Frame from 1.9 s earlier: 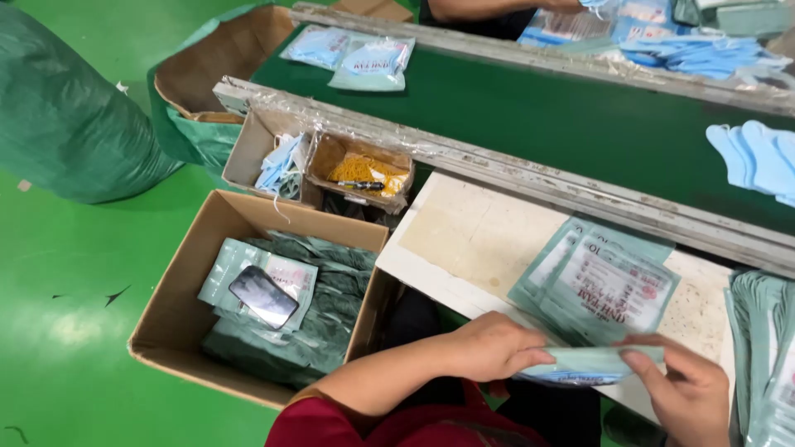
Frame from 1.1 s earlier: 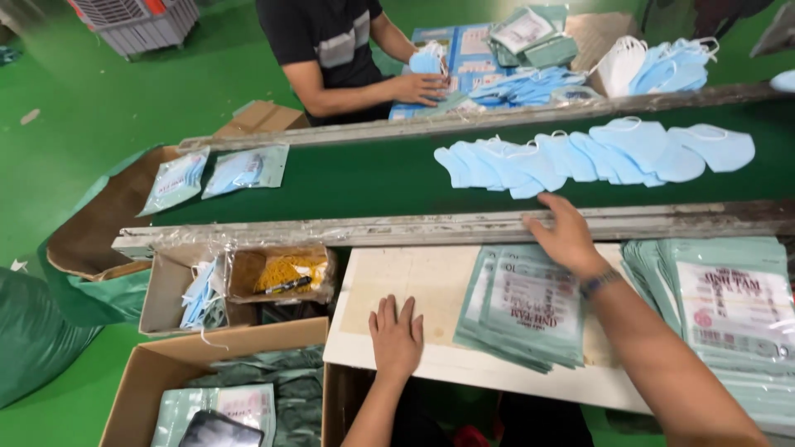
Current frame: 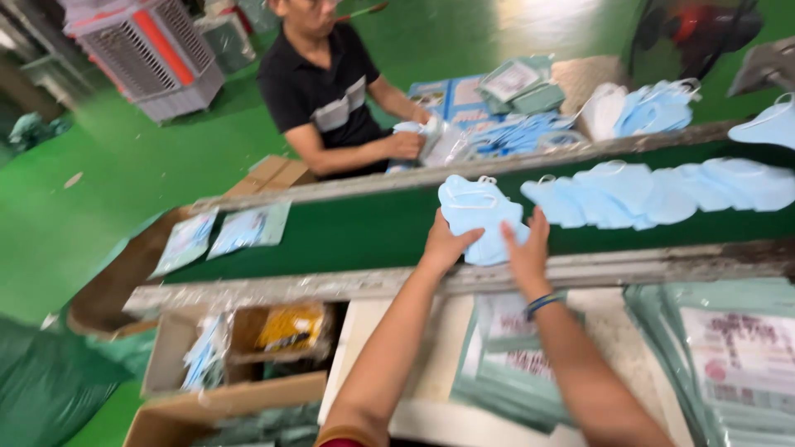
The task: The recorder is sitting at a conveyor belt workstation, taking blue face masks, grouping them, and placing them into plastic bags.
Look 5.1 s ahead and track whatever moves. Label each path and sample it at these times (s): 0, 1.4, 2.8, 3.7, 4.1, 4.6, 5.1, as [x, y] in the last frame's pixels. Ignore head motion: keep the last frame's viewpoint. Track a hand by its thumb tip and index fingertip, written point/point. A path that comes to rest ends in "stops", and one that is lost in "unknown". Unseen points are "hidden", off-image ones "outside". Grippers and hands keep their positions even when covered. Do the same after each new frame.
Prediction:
stack of blue face masks: [482, 217] [395, 386] outside [506, 429] [456, 399] [452, 360] outside
printed plastic mask bag: [515, 335] [515, 335] [510, 331] [502, 337] [511, 371] [505, 348] outside
left hand: [481, 231]/[456, 208] [427, 386]/[407, 350] [516, 435]/[521, 369] [517, 411]/[521, 390] [456, 376]/[472, 352] [465, 356]/[468, 348] outside
right hand: [505, 224]/[536, 206] [434, 387]/[428, 366] [538, 338]/[542, 340] [517, 331]/[506, 333] [512, 348]/[504, 346] [470, 385]/[466, 342] outside/[471, 393]

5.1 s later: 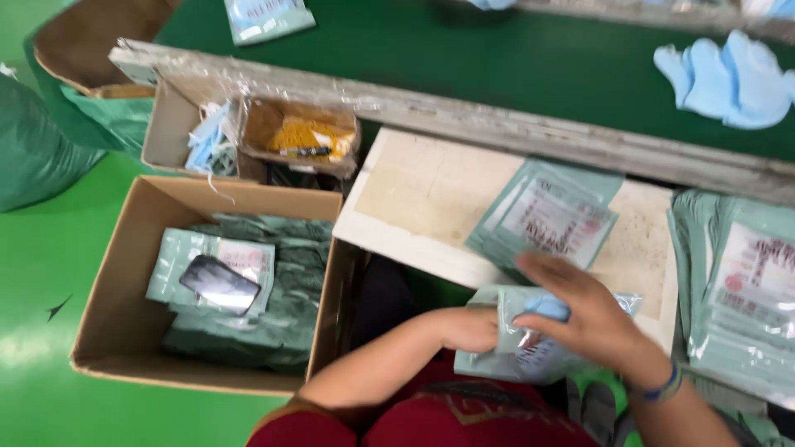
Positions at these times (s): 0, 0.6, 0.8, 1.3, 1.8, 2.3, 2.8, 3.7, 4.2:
stack of blue face masks: [540, 325] [534, 320] [552, 343] [563, 338] [559, 330] [250, 17] stops
printed plastic mask bag: [534, 335] [538, 312] [560, 327] [568, 328] [558, 324] [250, 23] stops
stack of blue face masks: [727, 81] [727, 81] [727, 81] [727, 81] [727, 81] [714, 89] [559, 85] [437, 214] [475, 219]
left hand: [521, 341]/[540, 335] [521, 317]/[509, 316] [542, 293]/[540, 259] [547, 308]/[537, 297] [527, 281]/[508, 276] [397, 163]/[397, 149] [547, 74]/[505, 81] [439, 247]/[414, 184] [439, 263]/[433, 218]
right hand: [526, 315]/[533, 249] [540, 325]/[532, 306] [563, 299]/[555, 283] [586, 311]/[584, 303] [586, 279]/[583, 278] [710, 99]/[762, 96] [552, 114]/[571, 102] [441, 243]/[442, 217] [458, 254]/[459, 227]

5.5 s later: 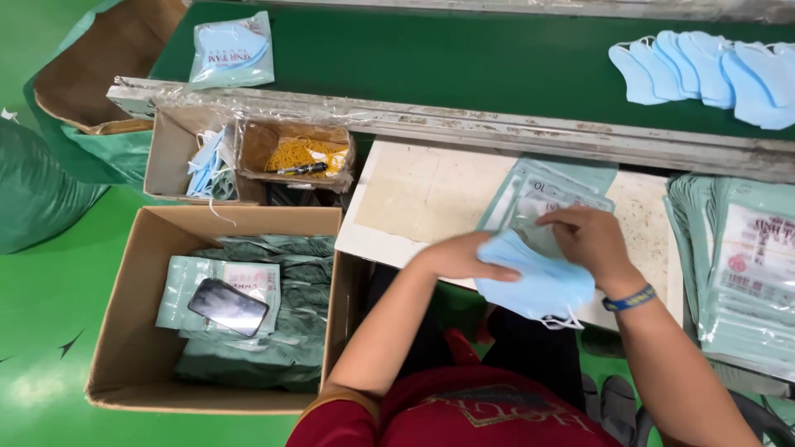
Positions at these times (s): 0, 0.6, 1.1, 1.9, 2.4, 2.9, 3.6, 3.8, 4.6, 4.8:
stack of blue face masks: [534, 281] [513, 219] [537, 241] [536, 326] [549, 325] [540, 322] [284, 51] stops
printed plastic mask bag: [553, 214] [564, 219] [553, 240] [540, 315] [552, 319] [543, 316] [289, 54] stops
stack of blue face masks: [696, 72] [696, 72] [696, 72] [696, 72] [696, 72] [696, 72] [696, 72] [584, 77] [491, 172] [433, 230]
left hand: [514, 280]/[524, 259] [501, 233]/[502, 225] [509, 271]/[534, 265] [530, 296]/[522, 274] [522, 303]/[512, 303] [507, 281]/[501, 282] [471, 165]/[461, 146] [492, 109]/[467, 96] [470, 203]/[460, 151] [421, 257]/[409, 202]
right hand: [557, 229]/[542, 220] [503, 249]/[512, 208] [521, 286]/[527, 238] [544, 295]/[543, 295] [581, 298]/[577, 292] [575, 276]/[574, 271] [633, 106]/[667, 95] [630, 110]/[659, 103] [525, 217]/[514, 156] [457, 255]/[441, 203]

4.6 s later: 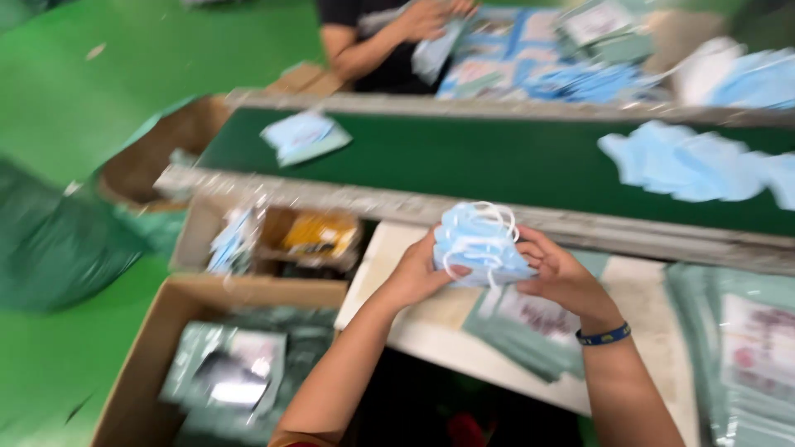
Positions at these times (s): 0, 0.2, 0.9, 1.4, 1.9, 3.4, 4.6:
stack of blue face masks: [482, 246] [430, 298] [417, 304] [424, 299] [459, 336] [484, 298] [528, 424]
printed plastic mask bag: [540, 313] [540, 313] [540, 313] [540, 313] [540, 313] [561, 291] [531, 413]
left hand: [467, 273]/[459, 224] [422, 323]/[413, 267] [413, 320]/[412, 276] [424, 315]/[415, 283] [444, 362]/[447, 327] [490, 299]/[486, 291] [492, 390]/[498, 366]
right hand: [520, 289]/[510, 231] [457, 323]/[444, 270] [450, 319]/[442, 295] [447, 318]/[447, 286] [457, 374]/[448, 345] [507, 307]/[511, 281] [537, 385]/[531, 374]

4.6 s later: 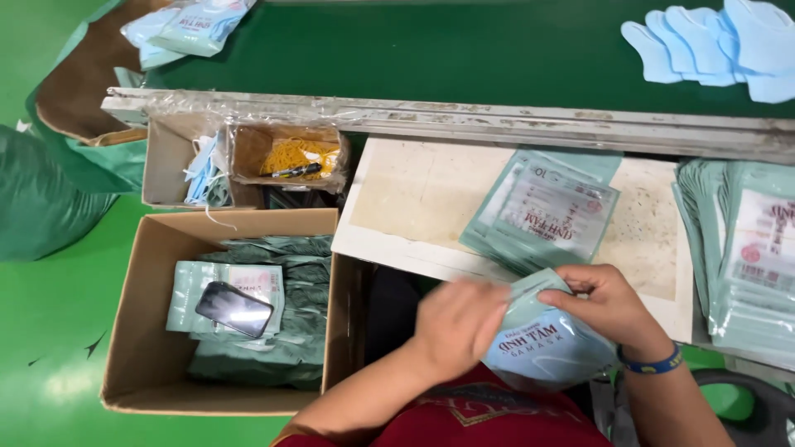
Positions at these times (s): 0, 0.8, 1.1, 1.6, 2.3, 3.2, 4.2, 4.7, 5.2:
stack of blue face masks: [544, 345] [432, 105] [356, 38] stops
printed plastic mask bag: [544, 333] [415, 115] [254, 39] stops
stack of blue face masks: [702, 47] [702, 47] [689, 59] [550, 69] [448, 204] [440, 213] [463, 274] [537, 307] [508, 233]
left hand: [504, 313]/[510, 290] [386, 157]/[396, 164] [449, 210]/[449, 202] [552, 62]/[502, 65] [438, 232]/[428, 171] [429, 228]/[422, 195] [448, 267]/[456, 233] [520, 304]/[518, 283] [494, 239]/[498, 221]
right hand: [544, 302]/[538, 291] [650, 151]/[676, 119] [711, 76]/[737, 71] [549, 97]/[572, 76] [462, 235]/[450, 192] [449, 232]/[457, 210] [559, 251]/[558, 236] [547, 226]/[536, 206] [541, 216]/[530, 212]

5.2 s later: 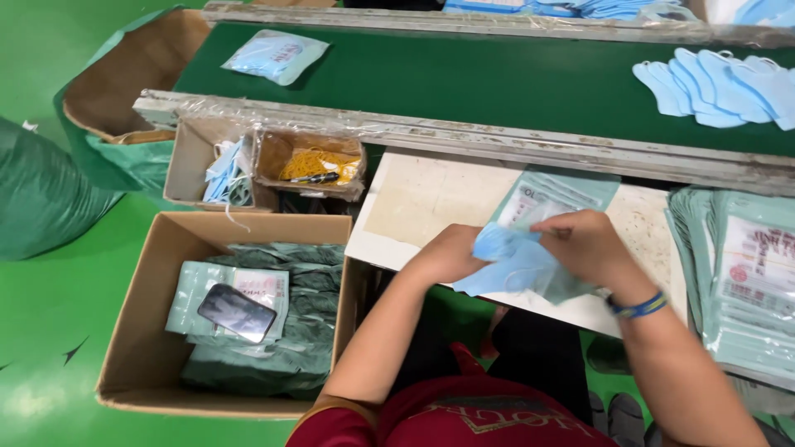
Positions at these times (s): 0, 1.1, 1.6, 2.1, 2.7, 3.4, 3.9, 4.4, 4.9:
stack of blue face masks: [509, 261] [546, 248] [514, 326] [549, 303] [491, 200] [304, 63] stops
printed plastic mask bag: [547, 236] [547, 252] [507, 324] [544, 302] [484, 197] [314, 64] stops
left hand: [497, 265]/[501, 248] [485, 293]/[506, 299] [514, 359]/[526, 346] [508, 310]/[498, 264] [401, 193]/[406, 195] [510, 252]/[492, 219] [511, 270]/[495, 232] [500, 261]/[493, 239] [491, 272]/[488, 252]
right hand: [542, 244]/[531, 240] [497, 313]/[501, 271] [512, 341]/[500, 307] [526, 306]/[524, 301] [590, 277]/[595, 244] [584, 266]/[597, 250] unknown

